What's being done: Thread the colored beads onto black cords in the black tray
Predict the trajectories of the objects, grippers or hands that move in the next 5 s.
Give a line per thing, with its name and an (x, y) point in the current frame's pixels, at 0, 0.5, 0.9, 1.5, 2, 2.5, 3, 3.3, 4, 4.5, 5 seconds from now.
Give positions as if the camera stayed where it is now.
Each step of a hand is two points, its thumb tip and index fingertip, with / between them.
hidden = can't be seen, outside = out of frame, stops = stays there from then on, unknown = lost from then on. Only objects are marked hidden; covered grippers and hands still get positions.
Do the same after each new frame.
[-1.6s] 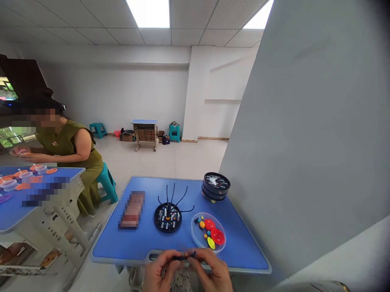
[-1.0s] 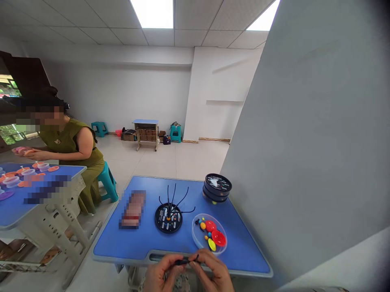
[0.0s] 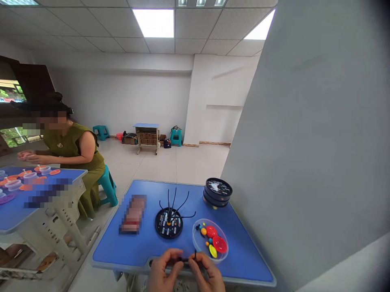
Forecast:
short black bent rod with connector: (187, 260) (168, 210) (170, 211) (169, 213) hidden hidden hidden hidden hidden hidden hidden
left hand: (182, 257)/(183, 253) (171, 208)/(170, 208) (172, 208)/(171, 210) (173, 212)/(171, 214) (191, 241)/(196, 239) (196, 253)/(201, 247) (198, 252)/(199, 247) (198, 252)/(200, 244) (196, 251)/(200, 246) (195, 251)/(200, 245) (194, 247)/(196, 235)
right hand: (189, 258)/(187, 260) (200, 263)/(195, 249) (207, 261)/(200, 251) (226, 240)/(219, 233) (218, 243)/(212, 239) (213, 253)/(207, 252) (215, 245)/(211, 245) (207, 245)/(203, 242) (207, 237)/(202, 239) (199, 228)/(194, 229) (200, 225)/(201, 229)

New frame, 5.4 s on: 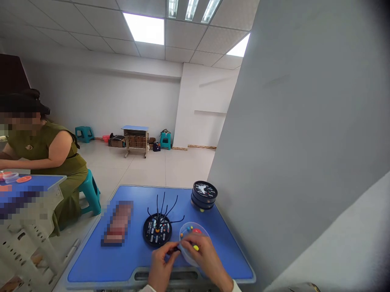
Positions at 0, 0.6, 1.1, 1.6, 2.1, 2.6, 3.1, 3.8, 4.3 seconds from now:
small black connector piece: (174, 250) (183, 260) (184, 262) (184, 261) (172, 245) (170, 246) (171, 247) (171, 247) (166, 244)
thin black bent rod: (199, 249) (199, 249) (199, 249) hidden hidden hidden hidden (185, 229) (182, 250)
red plastic half sphere: hidden (198, 230) (186, 241) stops
left hand: (180, 248)/(182, 244) (184, 260)/(188, 264) (184, 264)/(190, 266) (185, 262)/(189, 262) (173, 244)/(175, 240) (174, 244)/(175, 244) (175, 244)/(176, 244) (175, 245)/(176, 244) (169, 243)/(168, 240)
right hand: (183, 236)/(183, 244) (198, 234)/(199, 232) (203, 232)/(199, 233) (203, 240)/(197, 239) (196, 225)/(195, 231) (192, 231)/(185, 234) (188, 225)/(181, 226) (193, 222)/(191, 227) (188, 239)/(188, 243)

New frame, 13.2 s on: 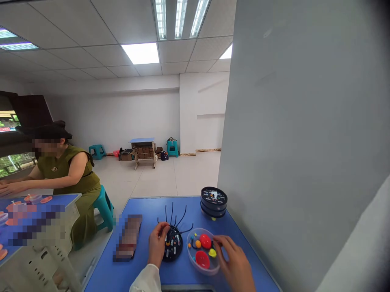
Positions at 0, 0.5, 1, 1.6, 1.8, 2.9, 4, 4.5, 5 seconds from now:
short black rod with connector: hidden hidden hidden hidden hidden (183, 262) (174, 267) (173, 273) (175, 272)
left hand: (169, 223)/(170, 226) (167, 224)/(171, 226) (168, 227)/(171, 227) (166, 230)/(160, 224) (167, 229)/(162, 223) (186, 257)/(192, 263) (173, 266)/(176, 261) (169, 272)/(170, 261) (174, 272)/(177, 266)
right hand: (214, 243)/(208, 240) (217, 241)/(213, 246) (214, 242)/(210, 245) (216, 237)/(211, 241) (212, 236)/(208, 238) (197, 258)/(194, 252) (196, 238)/(193, 245) (201, 238)/(195, 239) (195, 259)/(194, 260)

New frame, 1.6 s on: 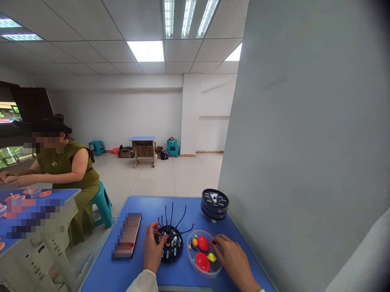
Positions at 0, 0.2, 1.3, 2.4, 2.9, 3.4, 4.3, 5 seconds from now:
short black rod with connector: hidden hidden (182, 264) (175, 269) (173, 275) (175, 273) (185, 279) (186, 288)
left hand: (166, 230)/(160, 224) (167, 229)/(162, 223) (186, 259)/(192, 265) (173, 267)/(176, 262) (169, 273)/(170, 262) (174, 274)/(177, 268) (178, 281)/(183, 278) (179, 287)/(186, 284)
right hand: (216, 240)/(211, 243) (213, 239)/(209, 241) (198, 260)/(195, 254) (196, 240)/(193, 246) (201, 240)/(195, 241) (196, 261)/(195, 262) (189, 273)/(191, 280) (189, 282)/(190, 291)

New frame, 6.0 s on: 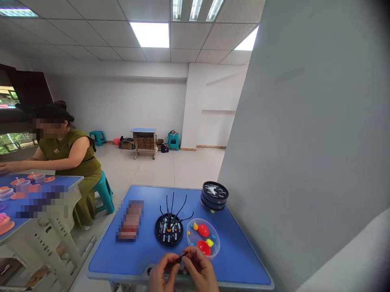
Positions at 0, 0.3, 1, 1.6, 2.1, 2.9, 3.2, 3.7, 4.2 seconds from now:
short black rod with connector: (182, 257) (180, 221) (170, 213) (170, 213) (170, 213) (169, 216) hidden hidden hidden
left hand: (176, 259)/(179, 259) (171, 255)/(173, 240) (171, 256)/(175, 242) (172, 257)/(175, 242) (171, 256)/(175, 242) (169, 256)/(175, 243) (167, 257)/(173, 243) (178, 256)/(183, 243) (185, 254)/(192, 244)
right hand: (184, 254)/(183, 252) (181, 216)/(180, 216) (169, 210)/(170, 212) (166, 213)/(169, 214) (168, 214)/(168, 217) (169, 216)/(168, 216) (194, 202)/(189, 202) (211, 245)/(201, 239) (210, 241)/(202, 240)

